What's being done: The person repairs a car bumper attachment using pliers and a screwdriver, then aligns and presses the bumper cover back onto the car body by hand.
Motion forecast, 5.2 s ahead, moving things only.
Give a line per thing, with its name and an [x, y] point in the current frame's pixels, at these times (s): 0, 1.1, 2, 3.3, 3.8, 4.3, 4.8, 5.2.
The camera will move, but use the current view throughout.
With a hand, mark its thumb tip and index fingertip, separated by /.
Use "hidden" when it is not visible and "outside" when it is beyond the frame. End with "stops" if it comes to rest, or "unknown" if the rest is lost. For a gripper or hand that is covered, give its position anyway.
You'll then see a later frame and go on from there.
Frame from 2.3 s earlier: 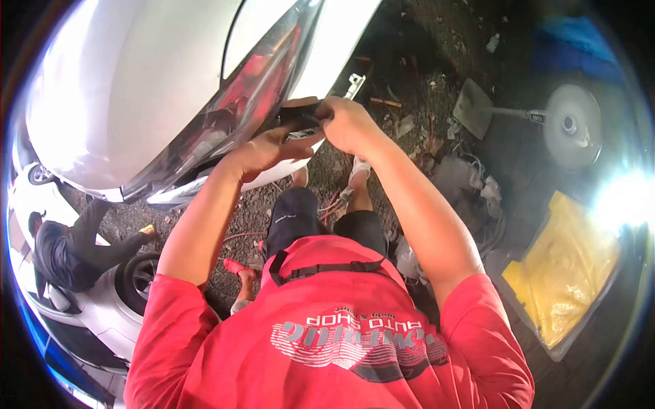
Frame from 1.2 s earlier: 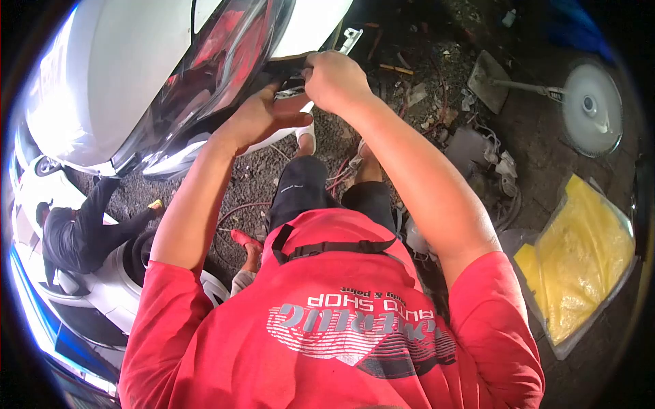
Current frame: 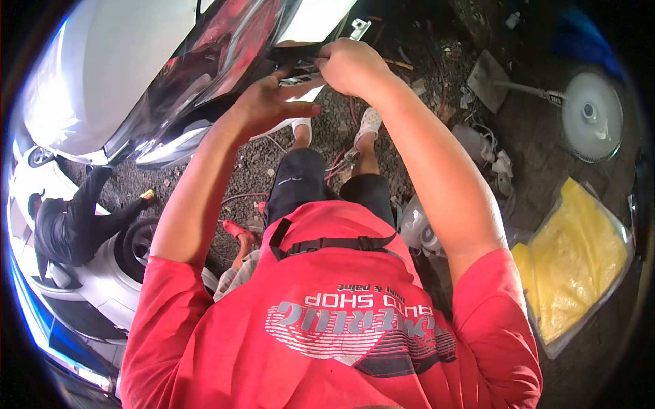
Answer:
white bumper cover: [300, 102] [296, 105] [297, 102] [296, 115] [285, 112] [267, 117] [269, 119] [281, 112]
metal L-shaped socket wrench: [306, 66] [298, 68] [304, 69] [323, 69] [342, 75] [360, 78] [348, 76] [343, 75]
left hand: [314, 113]/[281, 76] [316, 116]/[279, 78] [314, 119]/[315, 84] [318, 76]/[319, 83] [299, 77]/[304, 77] [282, 82]/[282, 78] [289, 80]/[284, 77] [288, 84]/[288, 80]
right hand: [319, 64]/[326, 64] [311, 59]/[316, 58] [319, 61]/[325, 53] [333, 84]/[336, 71] [348, 84]/[349, 77] [357, 96]/[364, 84] [353, 85]/[348, 77] [353, 84]/[346, 93]

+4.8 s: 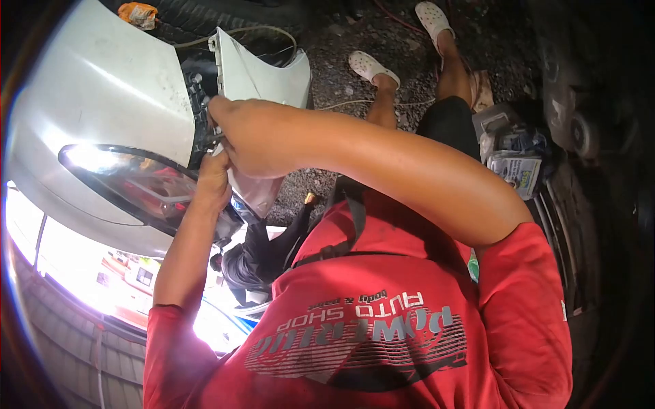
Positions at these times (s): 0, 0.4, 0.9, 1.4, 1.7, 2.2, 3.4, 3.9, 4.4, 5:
white bumper cover: [256, 182] [258, 168] [250, 170] [252, 163] [256, 160] [246, 169] [259, 174] [248, 170] [245, 165] [247, 161]
left hand: [235, 145]/[239, 135] [235, 152]/[242, 136] [236, 143]/[245, 133] [238, 144]/[244, 128] [240, 144]/[244, 135] [238, 146]/[247, 138] [242, 151]/[237, 133] [244, 156]/[249, 138] [228, 147]/[245, 134] [241, 143]/[248, 132]
right hand: [230, 141]/[228, 129] [230, 138]/[254, 128] [241, 149]/[239, 135] [238, 142]/[229, 115] [245, 139]/[259, 125] [244, 165]/[242, 135] [227, 125]/[257, 144] [240, 151]/[235, 129] [221, 146]/[239, 131] [236, 132]/[248, 127]

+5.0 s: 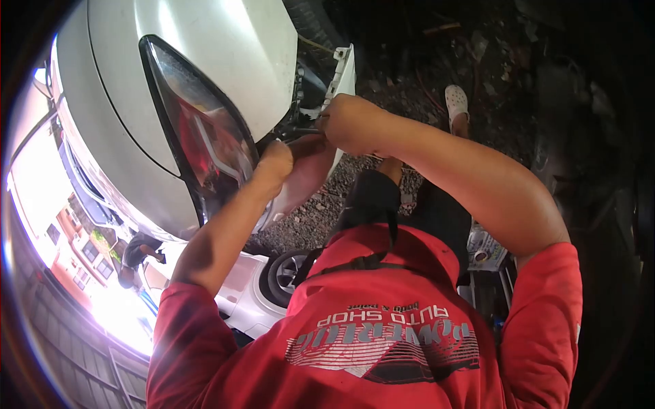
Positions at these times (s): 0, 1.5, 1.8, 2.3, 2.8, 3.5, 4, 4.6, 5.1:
white bumper cover: [309, 164] [312, 166] [310, 167] [314, 163] [309, 162] [309, 159] [304, 186] [308, 161] [320, 157]
metal L-shaped socket wrench: [305, 131] [310, 131] [306, 132] [303, 132] [305, 130] [392, 137] [348, 131] [305, 128] [300, 127]
left hand: [315, 146]/[319, 140] [312, 143]/[318, 140] [311, 141]/[315, 143] [305, 143]/[306, 149] [304, 139]/[321, 142] [297, 146]/[293, 142] [309, 144]/[301, 131] [296, 144]/[294, 150] [303, 133]/[315, 134]
right hand: [328, 133]/[334, 134] [336, 138]/[340, 130] [325, 131]/[332, 133] [341, 142]/[339, 127] [352, 152]/[346, 144] [409, 149]/[401, 141] [349, 133]/[347, 124] [335, 135]/[335, 123] [321, 131]/[335, 125]

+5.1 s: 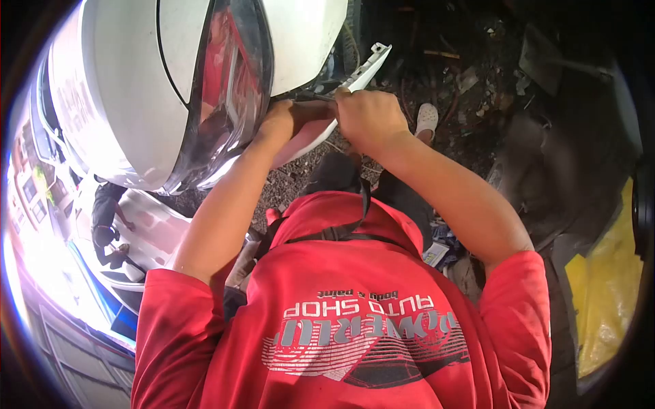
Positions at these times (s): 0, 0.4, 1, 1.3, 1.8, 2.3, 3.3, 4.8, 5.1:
white bumper cover: [309, 131] [310, 129] [316, 129] [318, 128] [301, 123] [305, 112] [310, 139] [309, 141] [313, 134]
metal L-shaped socket wrench: [319, 97] [315, 97] [318, 100] [315, 103] [318, 101] [322, 95] [326, 99] [336, 102] [344, 104]
left hand: [303, 103]/[310, 108] [299, 113]/[299, 112] [295, 122]/[293, 120] [305, 116]/[294, 119] [314, 171]/[321, 155] [318, 163]/[326, 149] [317, 165]/[322, 157] [323, 156]/[328, 141] [322, 153]/[330, 138]
right hand: [340, 107]/[351, 107] [331, 96]/[334, 120] [329, 97]/[344, 106] [329, 97]/[346, 109] [329, 98]/[350, 109] [326, 100]/[344, 113] [343, 99]/[352, 86] [353, 118]/[349, 101] [361, 115]/[357, 113]

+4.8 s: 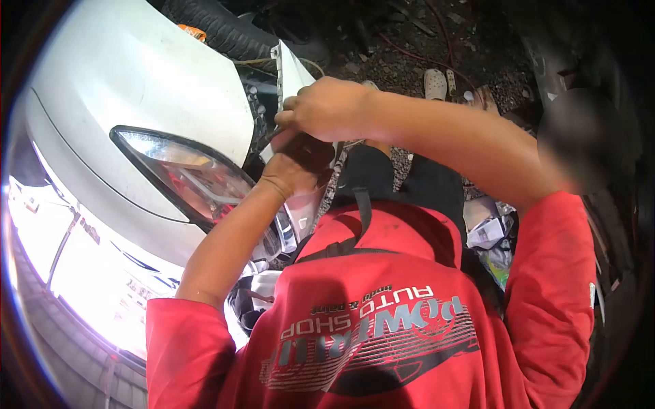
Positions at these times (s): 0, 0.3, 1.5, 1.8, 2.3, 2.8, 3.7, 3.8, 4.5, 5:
white bumper cover: [307, 169] [305, 161] [308, 171] [309, 172] [305, 158] [308, 140] [307, 155] [305, 155] [300, 150] [294, 133]
metal L-shaped socket wrench: [277, 131] [282, 127] [283, 129] [283, 127] [283, 124] [292, 116] [286, 122] [286, 120] [302, 104] [355, 150]
right hand: [304, 128]/[290, 118] [303, 121]/[304, 120] [313, 134]/[297, 124] [288, 119]/[296, 116] [287, 114]/[298, 106] [305, 120]/[298, 93] [304, 130]/[303, 112] [299, 127]/[301, 109] [326, 100]/[311, 87] [345, 133]/[331, 116]

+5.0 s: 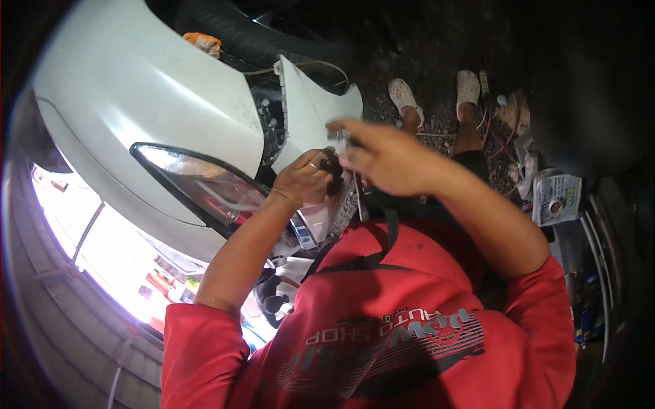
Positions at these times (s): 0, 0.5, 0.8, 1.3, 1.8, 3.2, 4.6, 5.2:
white bumper cover: [307, 143] [305, 154] [306, 163] [317, 142] [334, 177] [340, 167] [308, 157] [321, 170]
metal L-shaped socket wrench: [354, 176] [307, 198] [284, 179] [279, 174] [283, 183] [257, 183] [271, 181] [258, 195]
left hand: [332, 185]/[333, 169] [332, 178]/[338, 163] [330, 176]/[334, 161] [329, 176]/[332, 161] [335, 180]/[339, 166] [343, 176]/[347, 161] [334, 175]/[332, 171] [333, 175]/[332, 170]
right hand: [343, 159]/[332, 139] [302, 210]/[294, 168] [278, 186]/[279, 149] [276, 185]/[282, 154] [262, 177]/[267, 164] [253, 197]/[258, 172] [284, 203]/[273, 185] [261, 196]/[262, 175]

